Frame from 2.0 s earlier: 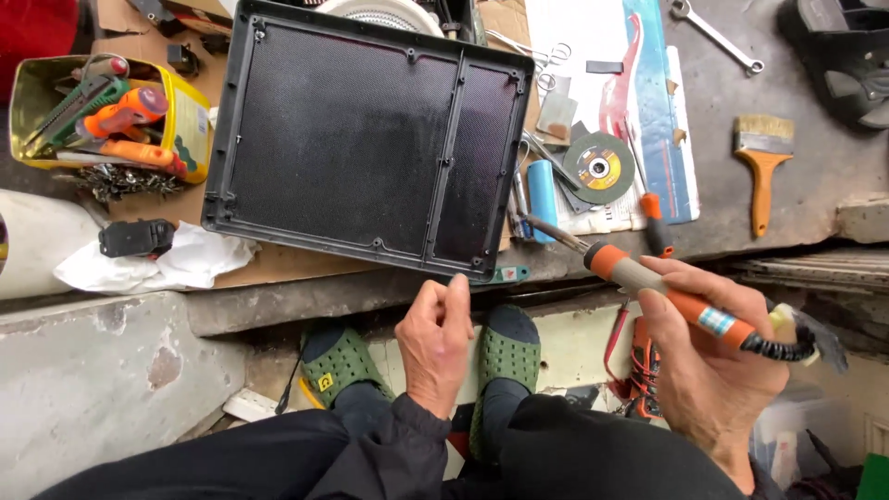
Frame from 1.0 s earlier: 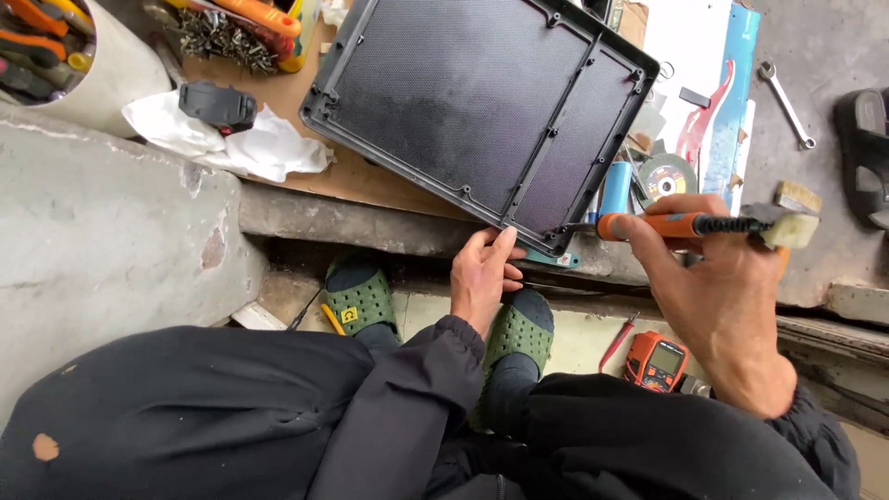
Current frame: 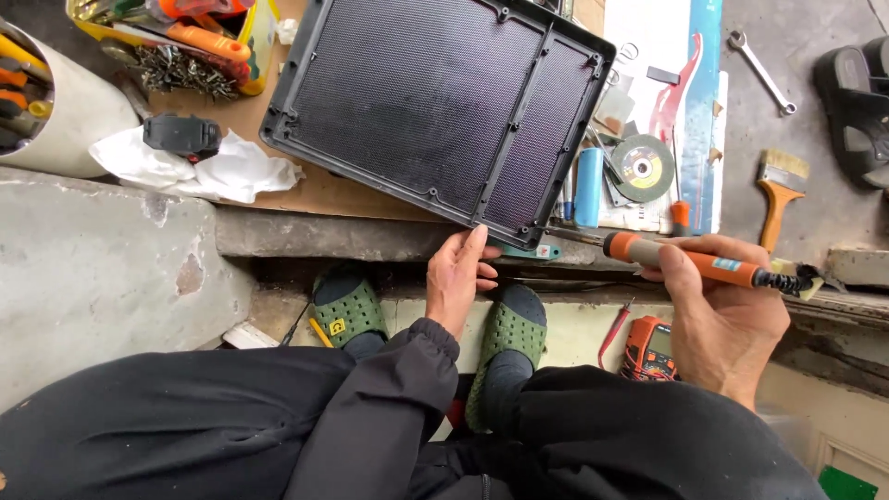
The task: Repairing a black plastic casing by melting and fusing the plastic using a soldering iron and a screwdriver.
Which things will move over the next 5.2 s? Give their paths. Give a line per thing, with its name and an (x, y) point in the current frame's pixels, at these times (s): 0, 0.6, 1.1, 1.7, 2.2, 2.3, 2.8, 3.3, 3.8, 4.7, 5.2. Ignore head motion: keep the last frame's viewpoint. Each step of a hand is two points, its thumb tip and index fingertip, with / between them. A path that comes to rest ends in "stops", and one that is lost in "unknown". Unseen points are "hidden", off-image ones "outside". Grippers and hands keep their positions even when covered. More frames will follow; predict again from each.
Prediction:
orange and grey soldering iron: (621, 246) (641, 219) (471, 143) (515, 206) (521, 203) (522, 204) (520, 207) (522, 209) stops
orange and black screwdriver: (681, 212) (681, 212) (681, 212) (761, 239) (646, 260) (649, 262) (645, 266) (643, 265) (630, 249) (617, 231) (605, 227)
left hand: (478, 233)/(487, 237) (649, 256)/(668, 274) (489, 167)/(496, 157) (531, 228)/(531, 222) (534, 229)/(540, 219) (533, 231)/(539, 221) (531, 234)/(537, 225) stops
right hand: (667, 261)/(691, 245) (685, 270)/(703, 248) (719, 302)/(685, 297) (762, 257)/(762, 246) (675, 279)/(699, 265) (678, 280)/(703, 266) (674, 284)/(699, 270) (669, 283)/(697, 269) (649, 270)/(691, 234) (633, 248)/(652, 227) (618, 243)/(632, 221)

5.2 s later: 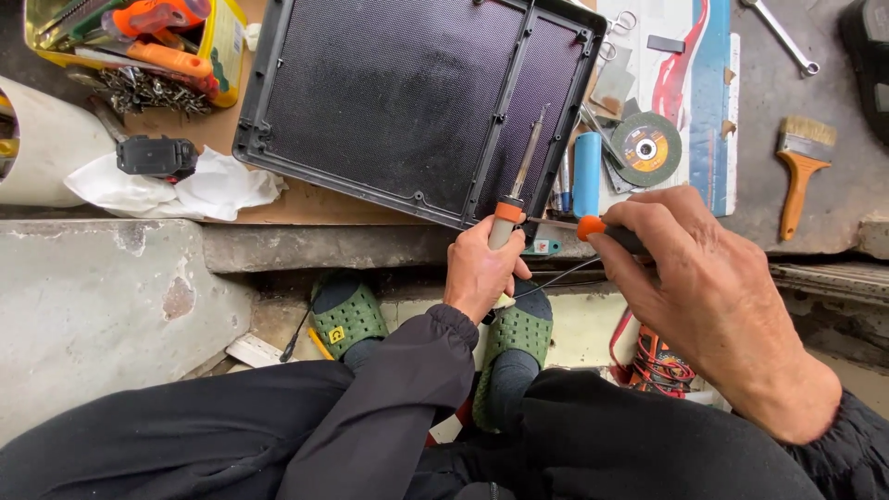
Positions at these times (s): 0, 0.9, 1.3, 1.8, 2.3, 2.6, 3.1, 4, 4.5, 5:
orange and grey soldering iron: (510, 211) (510, 211) (512, 212) (483, 172) (481, 119) (442, 160) (278, 107) outside outside outside
orange and black screwdriver: (590, 228) (586, 225) (582, 231) (579, 226) (582, 223) (590, 214) (599, 223) (599, 217) (619, 216) (622, 220)
left hand: (516, 239)/(525, 229) (518, 239)/(526, 228) (518, 238)/(526, 227) (491, 203)/(478, 185) (482, 149)/(475, 120) (463, 182)/(448, 159) (327, 197)/(324, 147) (489, 17)/outside (460, 24)/outside outside
right hand: (603, 247)/(617, 223) (597, 245)/(623, 215) (599, 263)/(602, 222) (594, 247)/(602, 212) (591, 242)/(595, 218) (594, 242)/(604, 215) (600, 243)/(608, 209) (598, 253)/(602, 225) (616, 247)/(619, 223) (635, 250)/(643, 219)

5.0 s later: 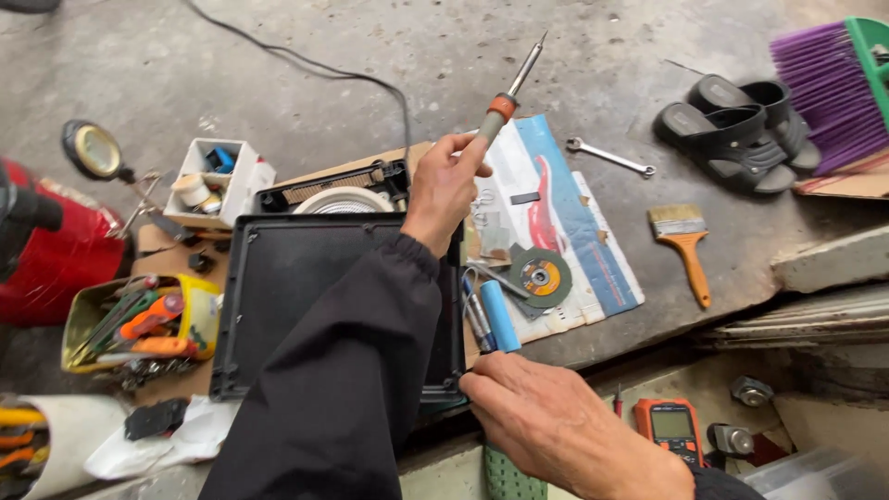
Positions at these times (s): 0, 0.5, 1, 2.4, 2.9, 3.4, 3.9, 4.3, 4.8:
black plastic casing: (338, 308) (338, 308) (338, 308) (350, 288) stops
orange and grey soldering iron: (501, 107) (510, 107) (468, 142) (468, 142) hidden hidden hidden hidden hidden
orange and black screwdriver: (484, 378) (500, 371) hidden (496, 391) (494, 387) (486, 387) (461, 389) (462, 385) (468, 380)
left hand: (480, 149)/(485, 147) (493, 154)/(490, 128) (424, 164)/(412, 142) (447, 366)/(449, 365) (447, 369)/(448, 367) (448, 366)/(448, 367) stops
right hand: (480, 410)/(468, 388) (524, 388)/(504, 383) unknown

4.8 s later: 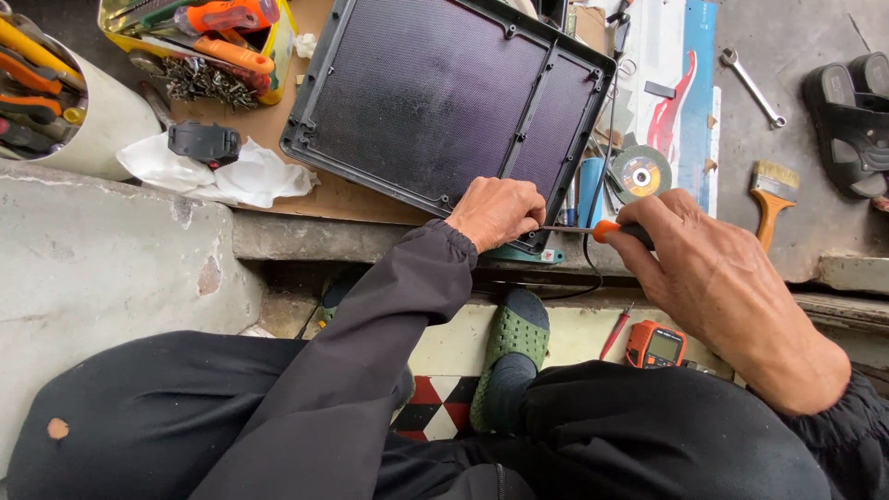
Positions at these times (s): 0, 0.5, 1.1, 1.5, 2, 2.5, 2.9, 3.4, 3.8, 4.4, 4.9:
black plastic casing: (447, 104) (449, 105) (449, 105) (447, 104) (447, 105) (447, 103) (449, 105) (448, 103) (449, 99) (458, 92) (467, 96)
orange and black screwdriver: (606, 231) (599, 229) (592, 235) (600, 231) (598, 231) (595, 234) (610, 231) (609, 232) (609, 234) (614, 236) (744, 278)
right hand: (613, 240)/(636, 227) (626, 254)/(615, 235) (612, 259)/(603, 227) (625, 249)/(611, 226) (623, 254)/(609, 219) (617, 260)/(611, 230) (633, 255)/(636, 217) (620, 235)/(635, 212) (622, 236)/(634, 217) (636, 265)/(620, 240) (772, 313)/(785, 294)

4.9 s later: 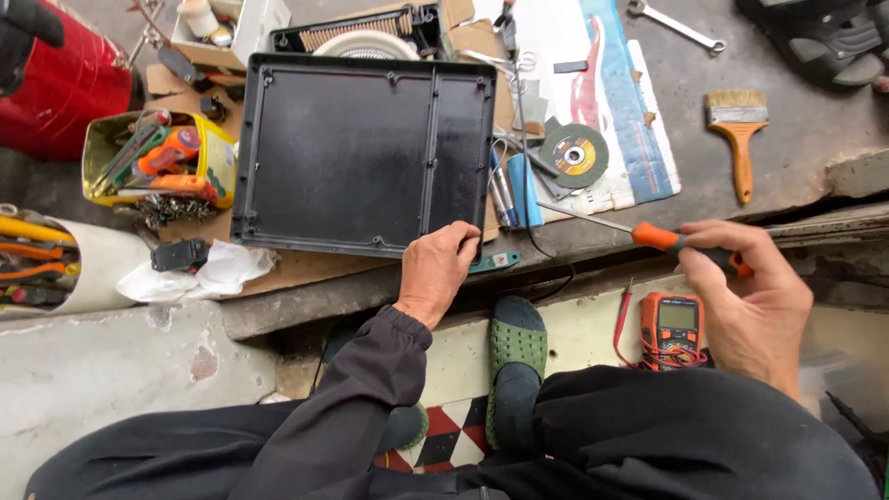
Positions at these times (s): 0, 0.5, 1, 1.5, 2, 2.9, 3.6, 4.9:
black plastic casing: (364, 157) (371, 157) (372, 153) (375, 169) (370, 157) (357, 146) (358, 149) (385, 178)
orange and black screwdriver: (650, 235) (664, 163) (646, 163) stops
left hand: (472, 241)/(471, 237) (478, 240)/(469, 241) (471, 242)/(469, 240) (477, 252)/(476, 245) (451, 204)/(447, 204) (328, 242)/(324, 258) (321, 246)/(340, 238) (390, 283)/(411, 286)
right hand: (689, 260)/(693, 238) (665, 192)/(686, 169) (644, 290)/(672, 264) (671, 384)/(692, 343) (730, 233)/(751, 171) (497, 227)/(501, 222) (444, 188)/(450, 185) (463, 245)/(446, 245)

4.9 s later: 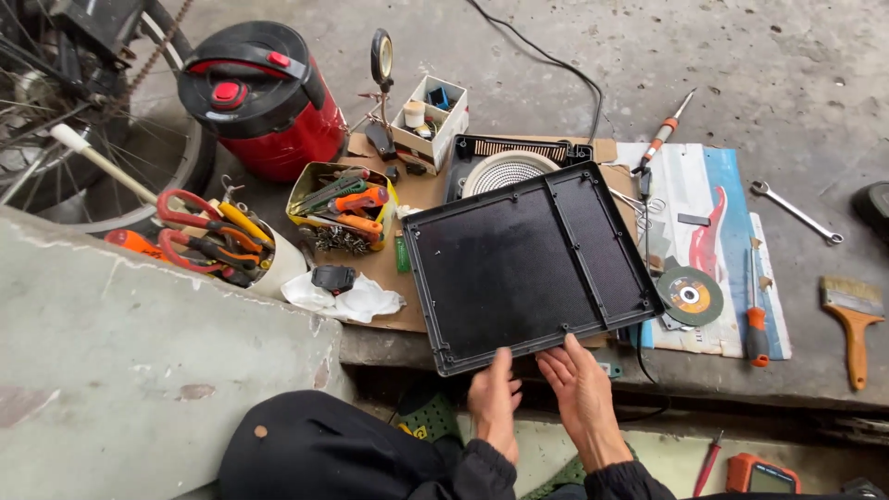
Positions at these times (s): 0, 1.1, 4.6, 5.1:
black plastic casing: (528, 267) (560, 293) hidden (520, 277)
orange and grey soldering iron: (671, 124) (671, 124) (704, 98) hidden
left hand: (499, 354)/(509, 363) (472, 315)/(480, 318) unknown
right hand: (575, 340)/(553, 336) (649, 323)/(640, 327) (686, 129)/(689, 132) unknown

